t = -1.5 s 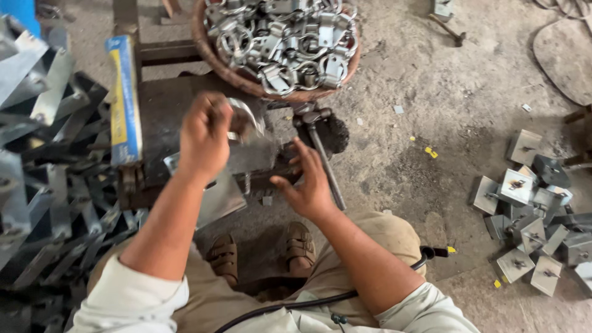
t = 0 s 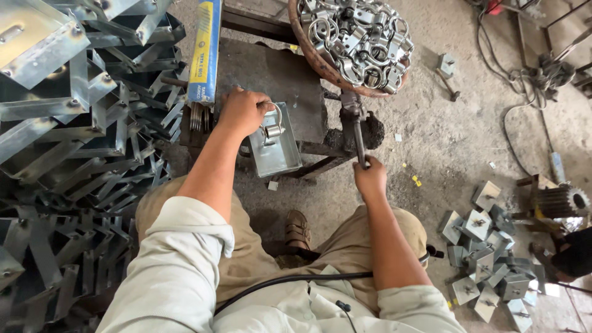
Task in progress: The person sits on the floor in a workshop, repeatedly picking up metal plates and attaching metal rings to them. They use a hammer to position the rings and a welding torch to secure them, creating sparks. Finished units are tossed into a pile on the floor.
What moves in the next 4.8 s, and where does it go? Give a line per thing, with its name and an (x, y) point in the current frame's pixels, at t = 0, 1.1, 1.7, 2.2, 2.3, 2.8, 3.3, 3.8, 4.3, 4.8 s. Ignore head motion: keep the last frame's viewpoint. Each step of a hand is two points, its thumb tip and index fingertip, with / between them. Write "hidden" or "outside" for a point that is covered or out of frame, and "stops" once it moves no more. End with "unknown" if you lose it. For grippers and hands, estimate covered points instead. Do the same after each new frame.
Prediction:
rectangular galvanized metal tray: (275, 143) (274, 143) (284, 133) (267, 117) (266, 119) (261, 114) (264, 114) (263, 109) (264, 99) (264, 99)
steel ring with mounting tab: (271, 125) (268, 129) (276, 132) (277, 126) (274, 125) (260, 115) (258, 104) (255, 100) (257, 101) (250, 94)
ball-peen hammer: (358, 134) (357, 136) (362, 152) (329, 157) (329, 159) (364, 156) (355, 144) stops
black welding electrode holder with cable: (433, 253) (433, 253) (433, 253) (433, 253) (433, 253) (433, 253) (433, 253) (413, 269) (457, 203) (351, 143)
left hand: (273, 104)/(271, 103) (268, 115)/(269, 103) (275, 117)/(281, 107) (266, 108)/(264, 103) (263, 104)/(260, 102) (258, 167)/(263, 143) (260, 102)/(257, 97) (256, 96)/(256, 91) (255, 100)/(256, 95) (244, 91)/(244, 84)
right hand: (355, 163)/(361, 157) (354, 184)/(354, 171) (353, 185)/(353, 184) (322, 184)/(325, 170) (318, 183)/(321, 170) (351, 187)/(355, 166) (351, 180)/(363, 164) (410, 252)/(401, 264) (448, 203)/(461, 192) (341, 147)/(346, 135)

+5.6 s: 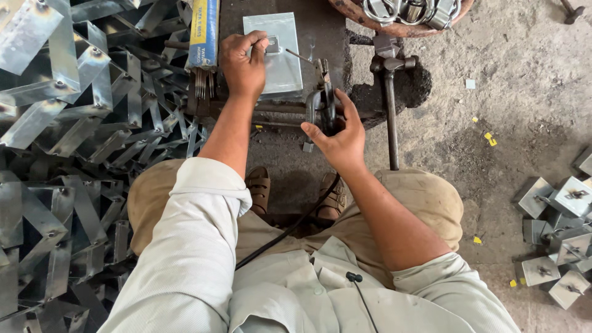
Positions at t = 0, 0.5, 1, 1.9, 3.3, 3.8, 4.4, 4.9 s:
rectangular galvanized metal tray: (274, 54) (274, 54) (274, 54) (274, 54) (252, 59) (278, 79) (296, 85) (296, 76)
steel ring with mounting tab: (271, 45) (271, 45) (273, 45) hidden (236, 44) (274, 92) (294, 77) (295, 72)
black welding electrode holder with cable: (325, 100) (319, 99) (318, 100) (316, 100) (372, 116) (392, 126) (382, 127) (353, 110)
left hand: (266, 41)/(265, 37) (266, 40)/(264, 36) (265, 40)/(263, 36) (256, 42)/(256, 34) (258, 80)/(219, 72) (232, 106)/(293, 101) (255, 116)/(248, 51) (250, 113)/(245, 44)
right hand: (303, 126)/(339, 91) (297, 126)/(330, 91) (296, 128)/(329, 92) (296, 125)/(328, 89) (344, 118)/(378, 91) (360, 121)/(392, 95) (354, 126)/(377, 99) (327, 127)/(347, 97)

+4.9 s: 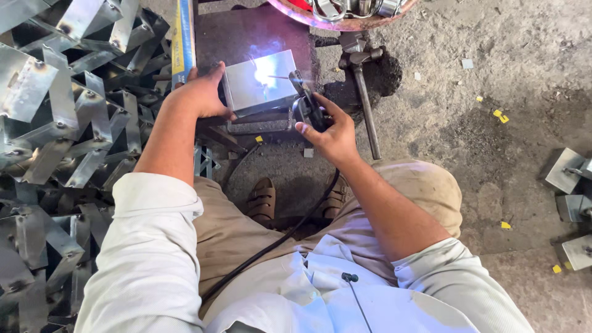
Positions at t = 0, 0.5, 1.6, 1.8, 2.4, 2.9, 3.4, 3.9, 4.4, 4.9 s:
black welding electrode holder with cable: (309, 105) (309, 104) (306, 103) (317, 97) (248, 138) (227, 140) (229, 138) (229, 137) (233, 136) (215, 130)
left hand: (232, 123)/(220, 61) (233, 123)/(221, 60) (233, 121)/(219, 58) (234, 118)/(212, 55) (257, 177)/(249, 144) (270, 180)/(267, 148) (265, 183)/(263, 150) (266, 183)/(262, 149) (266, 182)/(262, 150) (263, 178)/(260, 146)
right hand: (300, 125)/(317, 94) (301, 124)/(315, 94) (300, 122)/(313, 92) (319, 102)/(328, 87) (283, 159)/(277, 124) (261, 155)/(254, 125) (264, 150)/(255, 121) (263, 149)/(257, 119) (265, 146)/(259, 118) (264, 146)/(260, 107)

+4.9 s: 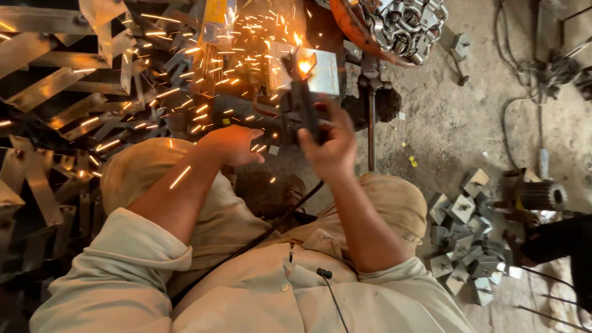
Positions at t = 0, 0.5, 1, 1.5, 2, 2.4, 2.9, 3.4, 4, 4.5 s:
rectangular galvanized metal tray: (304, 70) (300, 70) (313, 73) (438, 167) (504, 254) hidden hidden hidden hidden hidden
steel ring with mounting tab: hidden (305, 64) (323, 73) (475, 201) hidden hidden hidden hidden hidden hidden
black welding electrode holder with cable: (302, 100) (445, 178) (396, 258) (412, 259) (428, 252) stops
rectangular galvanized metal tray: hidden hidden hidden hidden hidden hidden outside outside (306, 114) (312, 114)
left hand: (260, 162)/(260, 130) (266, 101)/(263, 51) (274, 100)/(288, 61) (443, 188)/(485, 162) (351, 174)/(354, 154) (206, 151)/(205, 120) outside outside (293, 107)/(296, 81) (309, 87)/(317, 71)
right hand: (307, 131)/(323, 97) (472, 185)/(437, 168) (404, 255)/(392, 257) (424, 261)/(419, 262) (433, 249)/(429, 249) (425, 155)/(422, 151) (352, 126)/(351, 121) (346, 133)/(344, 128) (318, 141)/(319, 129) (303, 138)/(308, 120)

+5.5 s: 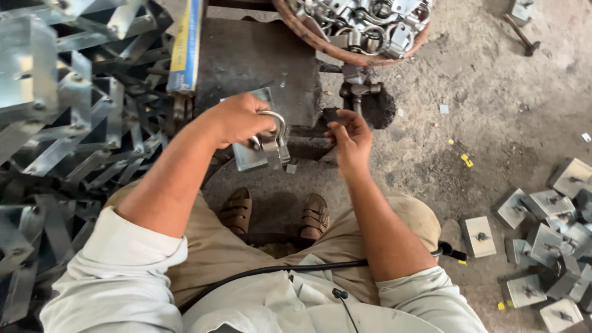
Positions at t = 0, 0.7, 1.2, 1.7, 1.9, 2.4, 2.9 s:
ball-peen hammer: (358, 106) (361, 122) (412, 98) (301, 154) (350, 126) (294, 160) (362, 121)
rectangular galvanized metal tray: (250, 134) (250, 134) (250, 134) (250, 134) (250, 134) (251, 129) (243, 112)
steel ring with mounting tab: (272, 135) (256, 115) (263, 118) (266, 118) (264, 115) (260, 111) (257, 71)
left hand: (271, 124)/(269, 125) (259, 94)/(254, 97) (266, 98)/(262, 98) (269, 101)/(264, 100) (266, 98)/(261, 94) (256, 98)/(251, 91) (262, 110)/(259, 109)
right hand: (337, 123)/(339, 113) (362, 143)/(373, 123) (393, 140)/(416, 117) (321, 189)/(326, 170) (342, 170)/(347, 155) (312, 182)/(317, 161) (377, 149)/(382, 125)

